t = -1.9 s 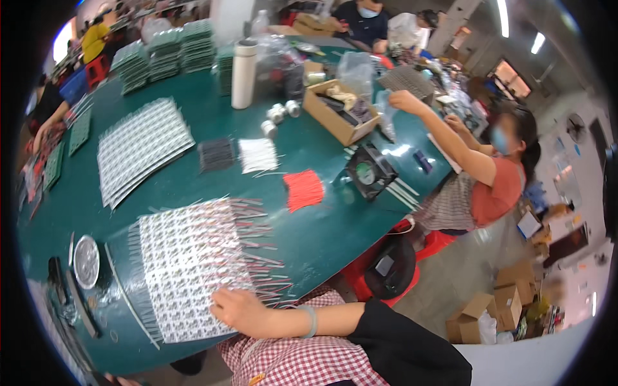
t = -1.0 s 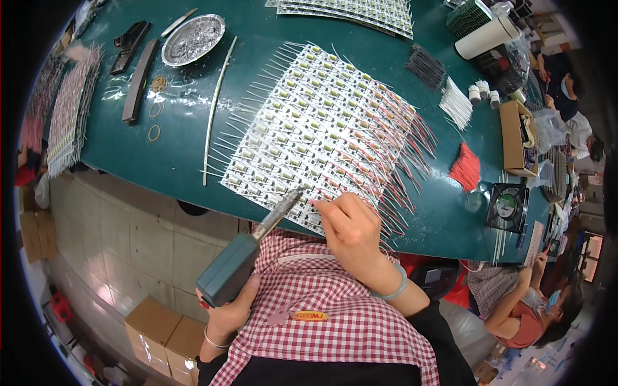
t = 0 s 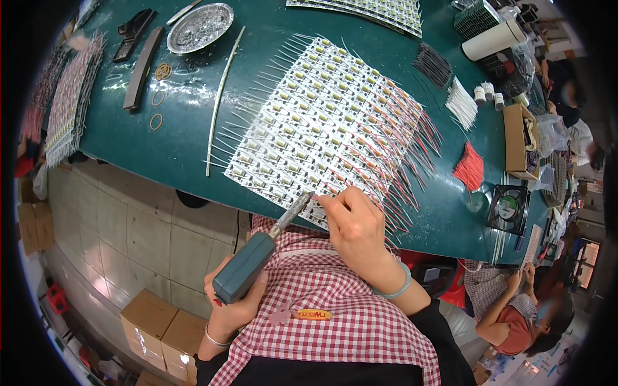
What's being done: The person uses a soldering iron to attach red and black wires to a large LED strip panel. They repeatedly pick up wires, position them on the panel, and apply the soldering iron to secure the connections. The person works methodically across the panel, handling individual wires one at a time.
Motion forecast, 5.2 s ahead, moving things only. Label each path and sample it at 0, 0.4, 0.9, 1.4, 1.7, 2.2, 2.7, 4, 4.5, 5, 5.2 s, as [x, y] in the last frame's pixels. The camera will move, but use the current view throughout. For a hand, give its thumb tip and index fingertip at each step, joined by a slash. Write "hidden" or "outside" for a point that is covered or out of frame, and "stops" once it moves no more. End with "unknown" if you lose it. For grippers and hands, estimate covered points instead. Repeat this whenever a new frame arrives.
dark green soldering gun: [257, 249] [248, 252] [248, 256] [246, 254] [247, 255] [255, 257] [243, 258] [184, 153] [135, 99] [145, 58] [145, 92]
left hand: [262, 276]/[256, 264] [259, 277]/[250, 264] [257, 281]/[249, 266] [257, 280]/[249, 266] [256, 281]/[249, 267] [259, 283]/[253, 268] [254, 281]/[248, 271] [204, 191]/[192, 174] [155, 138]/[140, 123] [168, 83]/[159, 79] [172, 124]/[159, 112]
right hand: [330, 209]/[322, 199] [331, 210]/[323, 200] [326, 221]/[318, 209] [329, 224]/[318, 209] [330, 223]/[317, 210] [326, 219]/[316, 209] [328, 218]/[318, 208] [454, 137]/[457, 124] [453, 120]/[454, 121] [456, 119]/[455, 115] [460, 117]/[458, 114]

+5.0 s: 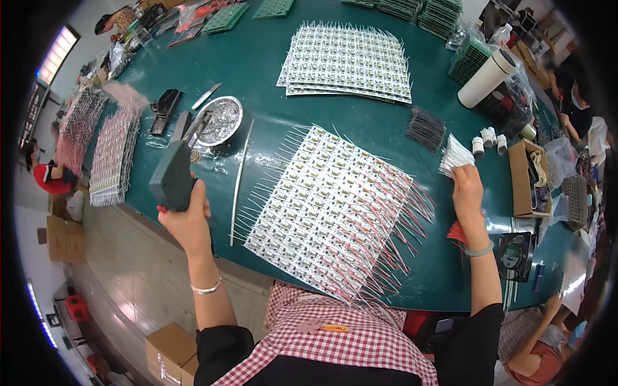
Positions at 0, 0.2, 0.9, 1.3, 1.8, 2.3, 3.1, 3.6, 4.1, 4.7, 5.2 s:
dark green soldering gun: [178, 157] [182, 186] [187, 205] [191, 203] [287, 185] [327, 182] [338, 189] [337, 185] [338, 186] [320, 186] [323, 193]
small bunch of white wires: [451, 168] [456, 169] [442, 162] [442, 161] [383, 162] [373, 161] [373, 161] [374, 160] [374, 161] [380, 169] [369, 171]
left hand: [198, 178]/[191, 173] [204, 211]/[194, 200] [213, 234]/[204, 219] [218, 235]/[206, 218] [295, 226]/[283, 199] [329, 214]/[320, 203] [334, 215]/[326, 216] [334, 213]/[326, 209] [334, 215]/[326, 211] [324, 217]/[316, 205] [322, 223]/[316, 212]
right hand: [455, 174]/[454, 171] [459, 172]/[456, 169] [448, 183]/[447, 181] [439, 187]/[438, 184] [394, 176]/[388, 164] [382, 179]/[377, 162] [382, 180]/[377, 162] [383, 179]/[378, 162] [383, 178]/[378, 162] [390, 181]/[386, 165] [379, 188]/[373, 172]

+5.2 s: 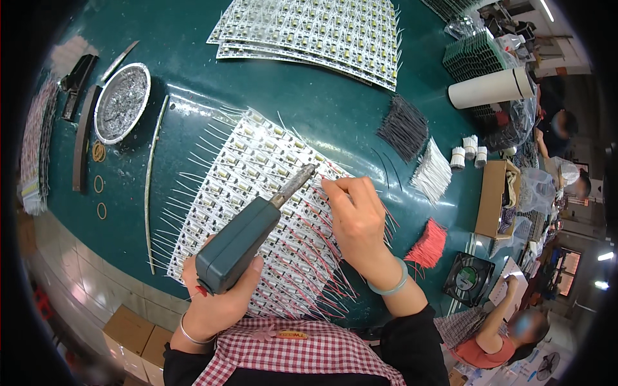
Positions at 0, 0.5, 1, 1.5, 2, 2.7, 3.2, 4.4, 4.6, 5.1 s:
dark green soldering gun: [257, 217] [268, 221] [255, 224] [268, 219] [86, 251] [110, 208] [215, 231] [246, 238] [244, 237] [229, 237]
small bunch of white wires: [323, 179] [323, 178] [324, 178] [323, 177] [326, 177] [355, 205] [314, 189] [314, 190] [314, 190] [336, 219]
left hand: [257, 261]/[248, 245] [263, 258]/[255, 249] [257, 264]/[251, 250] [264, 257]/[258, 247] [131, 268]/[119, 242] [145, 244]/[126, 219] [230, 276]/[214, 249] [250, 273]/[242, 260] [249, 274]/[241, 259] [238, 280]/[226, 256]
right hand: [332, 201]/[328, 183] [333, 200]/[329, 180] [333, 199]/[330, 182] [332, 198]/[330, 181] [335, 198]/[332, 181] [367, 221]/[365, 207] [328, 210]/[321, 194] unknown

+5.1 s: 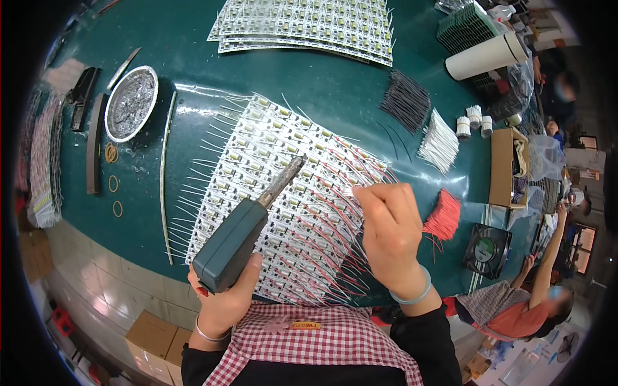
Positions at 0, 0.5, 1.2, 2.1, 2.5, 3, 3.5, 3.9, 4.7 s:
dark green soldering gun: [244, 219] [255, 229] [259, 230] [237, 226] [238, 235] [249, 238] [254, 238] [242, 241] [255, 238]
small bunch of white wires: [349, 191] [320, 180] [320, 180] [344, 205] [321, 201] [324, 203] stops
left hand: [256, 262]/[243, 238] [262, 266]/[251, 250] [264, 263]/[258, 250] [249, 268]/[236, 247] [250, 272]/[239, 259] [254, 273]/[238, 256] [258, 272]/[250, 259] [252, 277]/[244, 269] [259, 272]/[253, 258]
right hand: [367, 212]/[358, 191] [331, 200]/[326, 183] [331, 200]/[326, 184] [360, 222]/[355, 204] [335, 216]/[329, 202] [334, 215]/[334, 206] stops

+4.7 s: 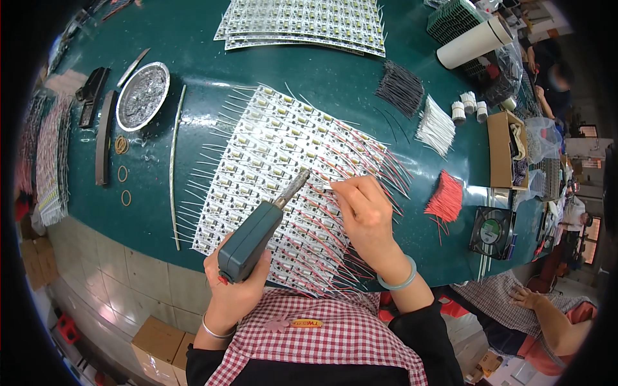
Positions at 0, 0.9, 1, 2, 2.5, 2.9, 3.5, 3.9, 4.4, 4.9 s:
dark green soldering gun: [262, 220] [134, 206] [139, 205] [159, 204] [174, 209] [216, 221] [249, 234] [253, 235] [243, 236] [226, 232]
small bunch of white wires: [329, 184] [345, 196] [368, 191] [406, 158] [420, 145] [316, 187] [310, 189] [311, 189] [310, 189] [363, 212]
left hand: [266, 253]/[259, 240] [167, 235]/[147, 215] [170, 234]/[148, 214] [183, 237]/[173, 218] [201, 245]/[181, 220] [236, 261]/[219, 235] [257, 267]/[244, 254] [256, 265]/[250, 254] [254, 272]/[246, 263] [244, 268]/[232, 248]
right hand: [339, 194]/[337, 186] [363, 205]/[357, 195] [382, 199]/[377, 188] [420, 179]/[420, 177] [421, 174]/[417, 164] [333, 203]/[324, 190] [325, 208]/[318, 190] [325, 208]/[317, 190] [325, 208]/[317, 190] [377, 223]/[372, 213]

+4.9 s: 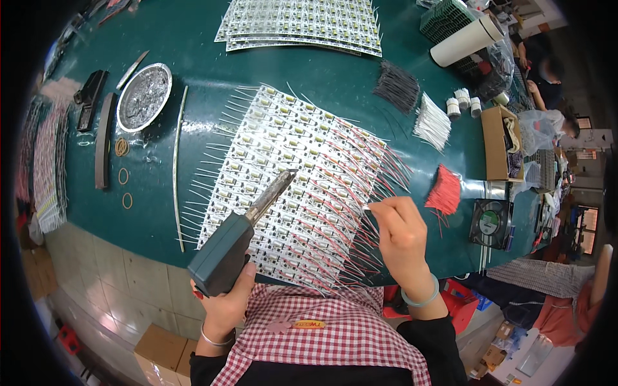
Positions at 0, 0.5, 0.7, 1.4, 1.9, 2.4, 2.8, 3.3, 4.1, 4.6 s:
dark green soldering gun: [232, 232] [240, 246] [251, 250] [255, 252] [244, 253] [236, 249] [219, 241] [214, 224] [221, 223] [223, 236]
small bunch of white wires: [367, 207] [308, 197] [309, 195] [310, 195] [310, 195] [364, 216] [403, 215] [405, 221] hidden hidden
left hand: [251, 267]/[238, 247] [252, 278]/[240, 259] [262, 278]/[253, 267] [263, 279]/[258, 273] [258, 282]/[250, 271] [254, 280]/[245, 270] [239, 268]/[228, 252] [237, 256]/[233, 261] [241, 254]/[225, 225] [243, 269]/[233, 250]
right hand: [381, 217]/[376, 207] [328, 213]/[317, 199] [326, 214]/[317, 198] [325, 213]/[317, 197] [327, 212]/[317, 197] [377, 223]/[373, 216] [409, 222]/[410, 216] [411, 228]/[409, 222] [400, 226]/[402, 220] [412, 226]/[413, 222]

